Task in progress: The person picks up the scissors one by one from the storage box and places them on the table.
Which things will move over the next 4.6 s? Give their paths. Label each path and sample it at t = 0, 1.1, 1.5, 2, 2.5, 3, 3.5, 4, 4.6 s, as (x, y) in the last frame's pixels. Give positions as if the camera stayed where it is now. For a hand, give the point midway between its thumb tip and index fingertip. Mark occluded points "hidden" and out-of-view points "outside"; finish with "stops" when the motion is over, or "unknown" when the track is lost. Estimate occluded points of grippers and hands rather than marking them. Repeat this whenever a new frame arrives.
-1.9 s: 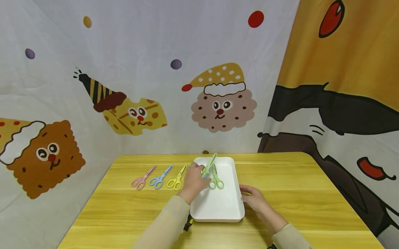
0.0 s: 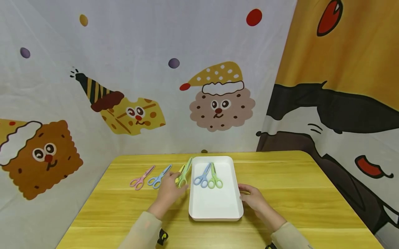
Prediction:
green scissors: (184, 173) (175, 188) (174, 192) (175, 196) stops
left hand: (185, 181) (176, 195) (174, 200) (175, 205) (176, 209) (176, 209) (176, 210) (176, 210) (175, 199)

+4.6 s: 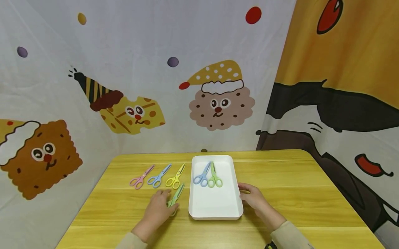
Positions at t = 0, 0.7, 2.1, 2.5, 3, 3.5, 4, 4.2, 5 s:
left hand: (175, 198) (180, 187) (207, 179) (211, 178) (209, 178) (210, 186) stops

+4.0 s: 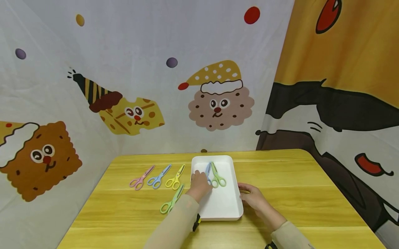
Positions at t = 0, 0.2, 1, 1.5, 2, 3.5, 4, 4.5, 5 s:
blue scissors: (207, 174) (207, 173) (207, 174) (207, 172) (207, 170) (197, 168) (195, 168) (190, 169) (186, 170)
left hand: (209, 185) (209, 184) (208, 186) (207, 186) (206, 184) (198, 177) (195, 177) (191, 177) (187, 178)

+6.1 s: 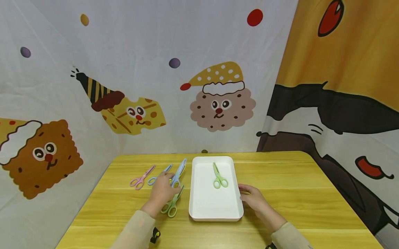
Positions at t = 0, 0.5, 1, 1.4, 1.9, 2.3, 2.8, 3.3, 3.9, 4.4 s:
blue scissors: (178, 174) (172, 178) (166, 181) (161, 184) (156, 187) (155, 190) (155, 194) (153, 196) (153, 198) (153, 199)
left hand: (177, 182) (172, 187) (166, 189) (160, 191) (155, 193) (153, 198) (154, 201) (151, 205) (151, 207) (151, 208)

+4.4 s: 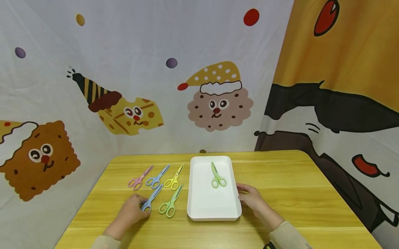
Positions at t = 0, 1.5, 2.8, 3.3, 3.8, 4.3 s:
left hand: (149, 209) (150, 195) (166, 181) (176, 179) (186, 177) (197, 176)

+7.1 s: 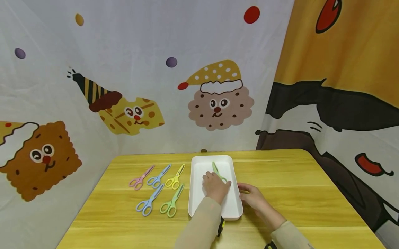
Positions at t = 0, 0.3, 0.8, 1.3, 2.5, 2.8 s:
left hand: (223, 180) (224, 180) (223, 181) (220, 183) (217, 186) (215, 186)

